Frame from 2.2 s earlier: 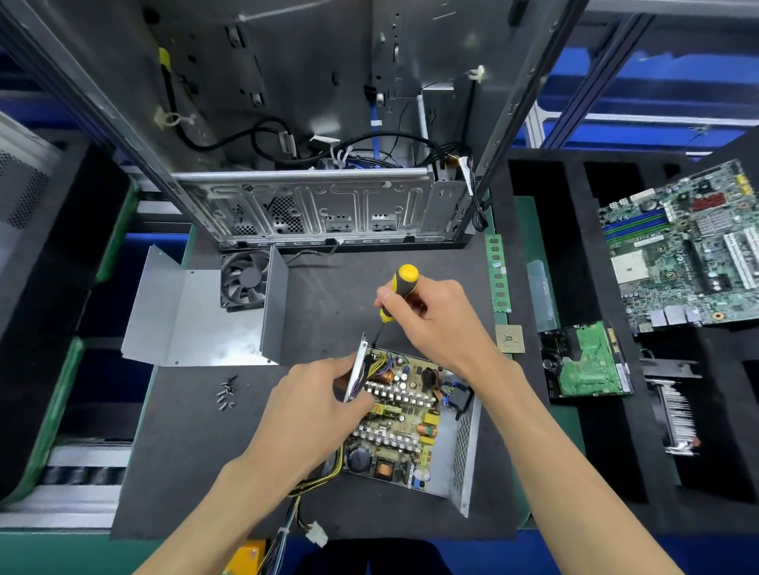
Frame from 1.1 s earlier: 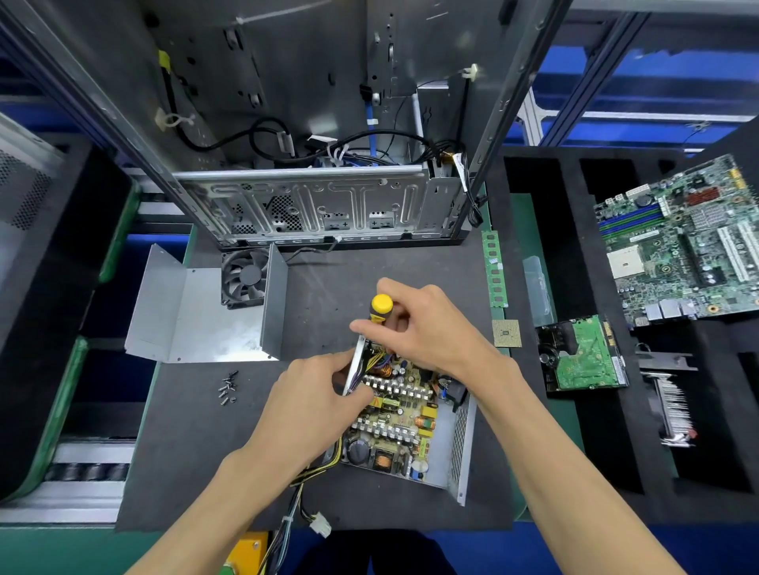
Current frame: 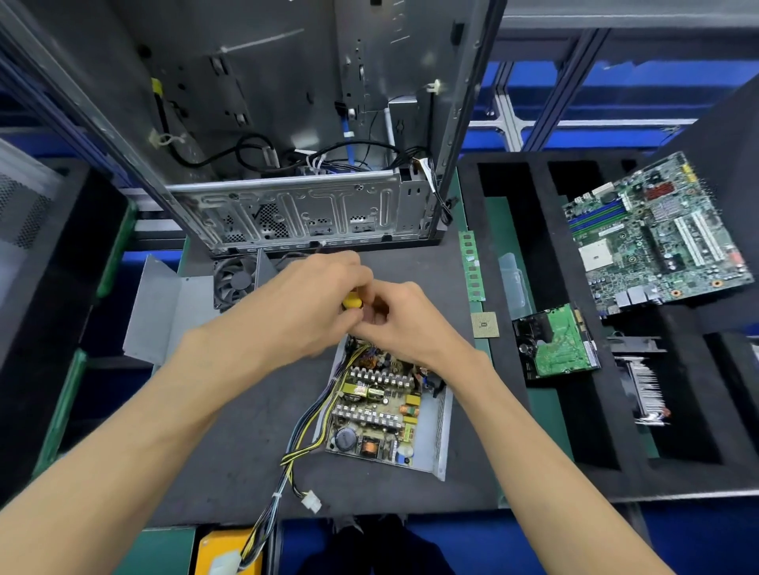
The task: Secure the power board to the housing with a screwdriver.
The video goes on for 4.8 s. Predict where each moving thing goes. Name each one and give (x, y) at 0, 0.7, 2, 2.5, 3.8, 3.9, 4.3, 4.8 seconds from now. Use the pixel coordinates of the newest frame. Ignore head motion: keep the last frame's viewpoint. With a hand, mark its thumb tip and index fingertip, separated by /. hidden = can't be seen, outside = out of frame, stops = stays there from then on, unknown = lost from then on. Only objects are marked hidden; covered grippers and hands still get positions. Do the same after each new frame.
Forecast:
yellow and black screwdriver: (352, 302) (348, 300) (354, 296) (357, 296) (373, 290) (412, 279) (479, 330) (439, 326)
power board in metal housing with cables: (385, 405) (385, 405) (385, 405) (385, 405) (385, 405) (385, 405) (388, 412) (363, 377)
left hand: (363, 308)/(366, 299) (356, 304)/(355, 299) (365, 308)/(367, 300) (379, 301)/(354, 290) (362, 308)/(350, 277) (348, 329)/(319, 301) (341, 381)/(326, 391) (312, 352)/(300, 369)
right hand: (347, 316)/(354, 318) (344, 319)/(349, 318) (347, 315)/(363, 326) (355, 315)/(356, 321) (365, 290)/(369, 298) (405, 255)/(404, 281) (438, 323)/(472, 341) (409, 331)/(438, 332)

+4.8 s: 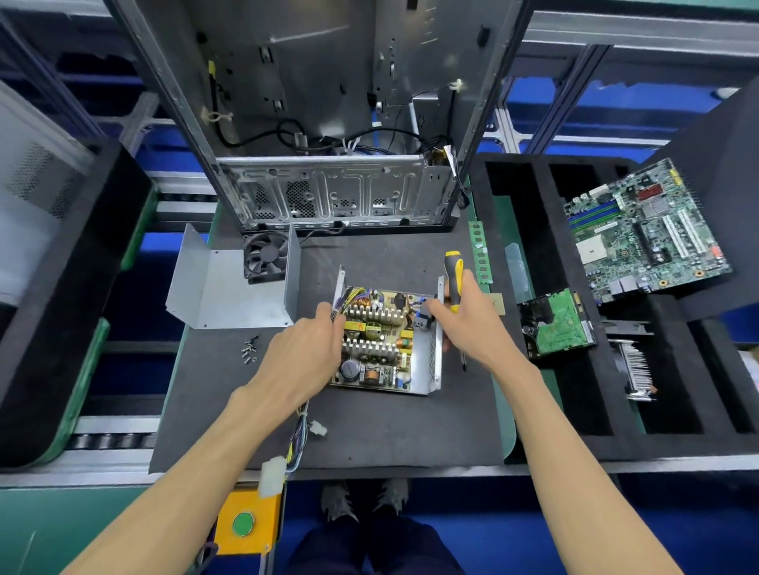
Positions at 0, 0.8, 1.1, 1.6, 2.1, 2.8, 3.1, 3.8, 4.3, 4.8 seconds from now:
yellow and black screwdriver: (455, 296) (458, 304) (460, 303) (450, 288) (451, 268) (387, 254) (413, 265) (482, 273) stops
left hand: (341, 314)/(329, 329) (417, 300)/(411, 283) (396, 281)/(392, 268) (402, 291)/(409, 276) (227, 342)/(254, 324) (249, 342)/(252, 347) (266, 321)/(264, 324) (394, 278)/(404, 275) (392, 281)/(400, 278) (394, 278)/(400, 267)
right hand: (427, 301)/(454, 302) (433, 290)/(447, 304) (428, 294)/(447, 309) (416, 303)/(440, 292) (421, 277)/(440, 275) (360, 253)/(377, 273) (410, 229)/(395, 258) (504, 248)/(471, 268) (497, 250)/(461, 268) (501, 248)/(465, 264)

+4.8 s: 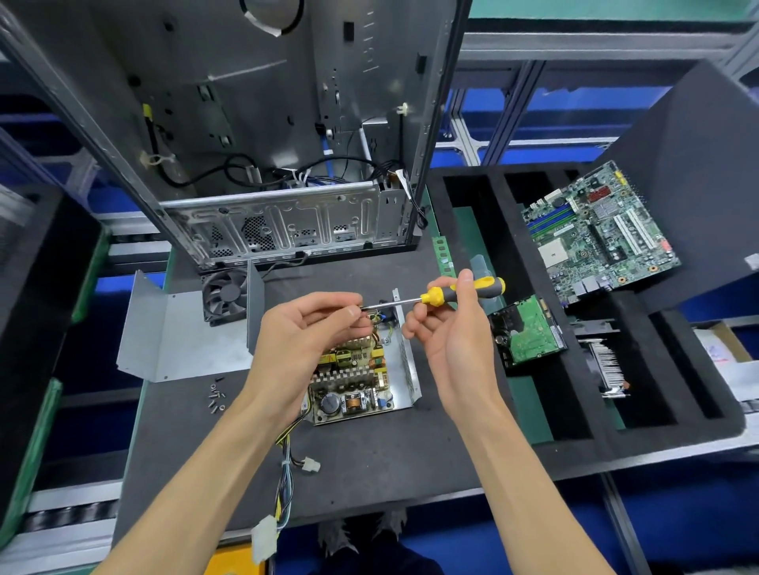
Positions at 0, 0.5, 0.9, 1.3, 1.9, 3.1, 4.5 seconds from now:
yellow and black screwdriver: (441, 295) (432, 298) (429, 297) (429, 299) (476, 297) (407, 293) (398, 297)
small silver screw: (363, 308) (354, 311) (349, 301) (354, 287) (396, 314) hidden hidden
left hand: (355, 313)/(360, 301) (350, 308)/(355, 304) (342, 305)/(349, 297) (348, 289)/(358, 287) (384, 320)/(378, 286) (387, 319)/(379, 321) (381, 315)/(375, 323)
right hand: (460, 270)/(427, 290) (453, 272)/(418, 292) (454, 274)/(415, 289) (453, 282)/(415, 287) (492, 272)/(463, 291) (387, 292)/(397, 314) (378, 297)/(396, 316)

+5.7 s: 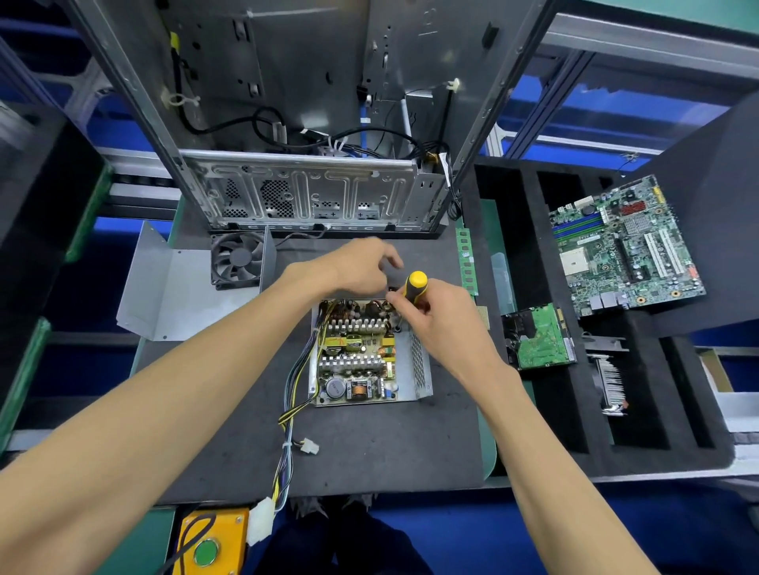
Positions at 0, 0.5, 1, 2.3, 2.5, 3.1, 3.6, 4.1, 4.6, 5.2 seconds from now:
yellow and black screwdriver: (413, 289) (410, 281) (414, 278) (425, 293) (425, 294) (421, 300) (423, 296) (422, 299) (493, 297) (455, 312)
left hand: (381, 277)/(398, 271) (412, 287)/(419, 283) (432, 290)/(417, 265) (423, 294)/(422, 291) (441, 305)/(422, 285) (430, 305)/(429, 293) (436, 309)/(428, 293) (433, 306)/(423, 295) (400, 313)/(388, 283) (398, 326)/(399, 312)
right hand: (389, 292)/(410, 312) (387, 301)/(412, 314) (395, 306)/(408, 316) (404, 312)/(424, 328) (411, 313)/(426, 327) (408, 314)/(427, 328) (409, 312)/(425, 329) (408, 314)/(426, 334) (488, 261)/(481, 297) (414, 310)/(448, 324)

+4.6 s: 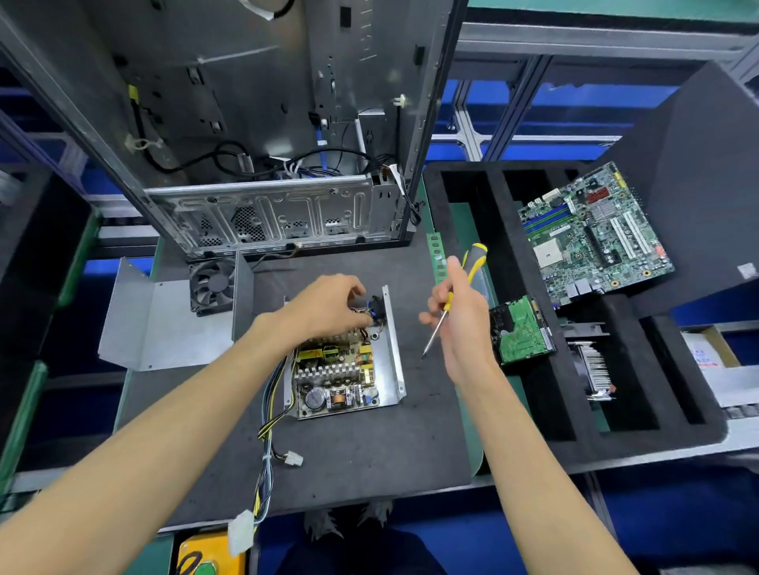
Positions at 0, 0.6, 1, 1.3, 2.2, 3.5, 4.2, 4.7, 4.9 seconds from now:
yellow and black screwdriver: (454, 294) (423, 313) (427, 312) (428, 313) (427, 310) (427, 281) (411, 277) (413, 277) (416, 271)
power board in metal housing with cables: (344, 364) (344, 364) (344, 369) (344, 370) (349, 372) (380, 347) (370, 338) stops
left hand: (373, 319)/(361, 293) (372, 332)/(371, 319) (384, 317)/(369, 308) (385, 320)/(373, 311) (386, 324)/(378, 307) (354, 318)/(374, 291) (336, 280)/(358, 288) (341, 280)/(360, 288) (345, 274)/(364, 285)
right hand: (447, 260)/(440, 295) (383, 315)/(417, 325) (390, 311)/(422, 322) (391, 316)/(423, 323) (393, 312)/(419, 321) (387, 275)/(405, 300) (374, 273)/(399, 293) (372, 271)/(395, 290) (388, 261)/(401, 294)

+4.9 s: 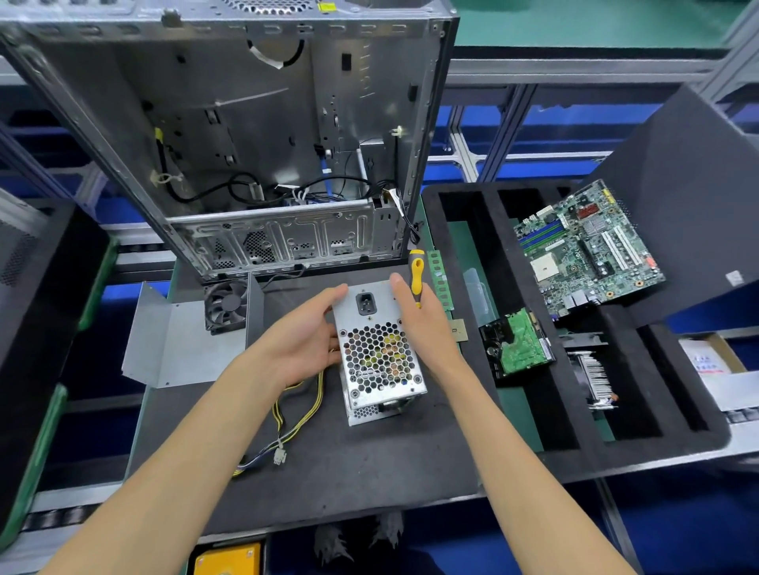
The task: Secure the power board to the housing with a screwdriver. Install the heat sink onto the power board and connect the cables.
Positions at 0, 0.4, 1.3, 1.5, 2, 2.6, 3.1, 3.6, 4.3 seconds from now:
yellow and black screwdriver: (416, 285) (449, 300) (602, 363) (592, 366) (588, 364) (590, 356) (583, 326) (496, 313) (427, 307)
small dark screw: hidden hidden hidden hidden hidden hidden (553, 360) (425, 333) (351, 313)
left hand: (351, 289)/(369, 299) (318, 286)/(321, 303) (517, 386)/(519, 386) (506, 404)/(500, 400) (499, 408)/(499, 402) (535, 398)/(544, 402) (562, 355)/(551, 343) (417, 339)/(418, 325) (344, 312)/(350, 310)
right hand: (390, 275)/(404, 306) (438, 302)/(426, 322) (593, 354)/(581, 357) (587, 354)/(574, 359) (583, 353)/(568, 356) (595, 342)/(581, 341) (594, 312)/(585, 316) (505, 302)/(499, 294) (432, 300)/(431, 289)

